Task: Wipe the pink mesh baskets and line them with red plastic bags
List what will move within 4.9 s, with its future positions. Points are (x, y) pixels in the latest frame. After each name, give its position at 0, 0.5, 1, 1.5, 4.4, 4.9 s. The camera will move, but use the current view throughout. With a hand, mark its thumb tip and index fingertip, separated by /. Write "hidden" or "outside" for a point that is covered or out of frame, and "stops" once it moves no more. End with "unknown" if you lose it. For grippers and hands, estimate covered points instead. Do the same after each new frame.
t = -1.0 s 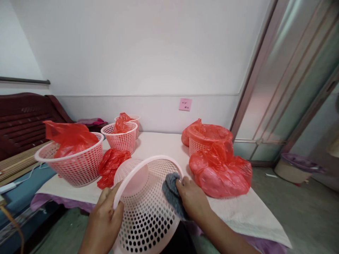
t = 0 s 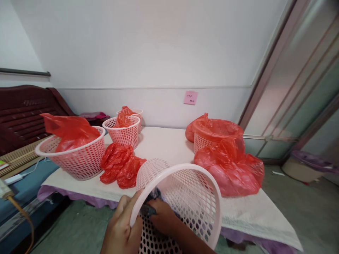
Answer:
pink mesh basket: (175, 205) (173, 201) (171, 209) (163, 200) (163, 182) (153, 184)
grey cleaning cloth: (151, 202) (169, 222) (198, 155) (202, 179) (196, 218) (196, 198)
left hand: (138, 211)/(146, 190) (135, 207)/(142, 193) (143, 211)/(148, 190) (129, 203)/(130, 190) unknown
right hand: (155, 215)/(147, 212) (178, 243)/(167, 238) (189, 186)/(186, 160) (202, 179)/(202, 169) (193, 208)/(194, 206) (188, 210)/(189, 192)

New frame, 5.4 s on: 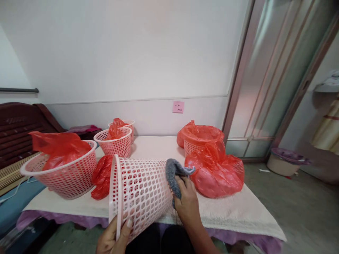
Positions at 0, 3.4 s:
grey cleaning cloth: (175, 176) (183, 184)
left hand: (133, 218)/(131, 212) (136, 242)/(144, 243)
right hand: (179, 193)/(173, 175) (184, 179)/(179, 170)

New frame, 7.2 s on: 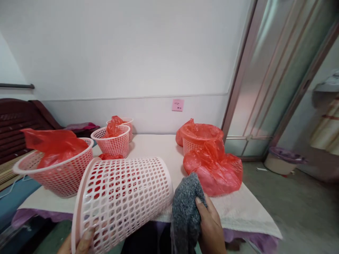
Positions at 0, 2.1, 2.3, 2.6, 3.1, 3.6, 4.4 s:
pink mesh basket: hidden (156, 192) (159, 196) (163, 195) (160, 196) (165, 204) (157, 190)
grey cleaning cloth: (186, 210) (201, 205) (205, 212) (199, 219) (200, 228) (194, 183) (192, 206)
right hand: (195, 197)/(192, 186) (190, 201)/(195, 186) (195, 201)/(197, 191) (192, 204)/(194, 195) (195, 212)/(192, 202) (192, 185)/(197, 166) (196, 193)/(199, 188)

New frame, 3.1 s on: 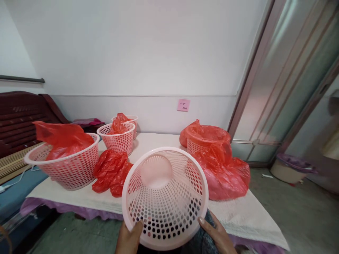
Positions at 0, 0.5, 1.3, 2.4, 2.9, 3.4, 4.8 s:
pink mesh basket: (165, 196) (169, 204) (161, 189) (163, 185) (159, 183) (157, 178) (147, 180)
grey cleaning cloth: (206, 231) (202, 186) (198, 209) (194, 220) (204, 203) (175, 224) (169, 217)
left hand: (143, 217)/(140, 205) (144, 220)/(141, 201) (140, 213)/(135, 201) (134, 205)/(133, 195) (127, 194)/(127, 189) (157, 222)/(153, 213) (155, 218)/(156, 225)
right hand: (201, 215)/(197, 204) (200, 187)/(205, 169) (203, 196)/(205, 190) (200, 204)/(203, 196) (203, 195)/(209, 188) (182, 209)/(182, 204) (175, 206)/(176, 201)

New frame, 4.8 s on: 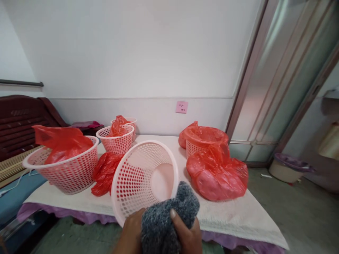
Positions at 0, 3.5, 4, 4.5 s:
grey cleaning cloth: (168, 219) (175, 195) (183, 179) (164, 190)
right hand: (174, 207)/(175, 203) (181, 209)/(183, 185) (187, 180)/(178, 168) (163, 216)/(161, 195)

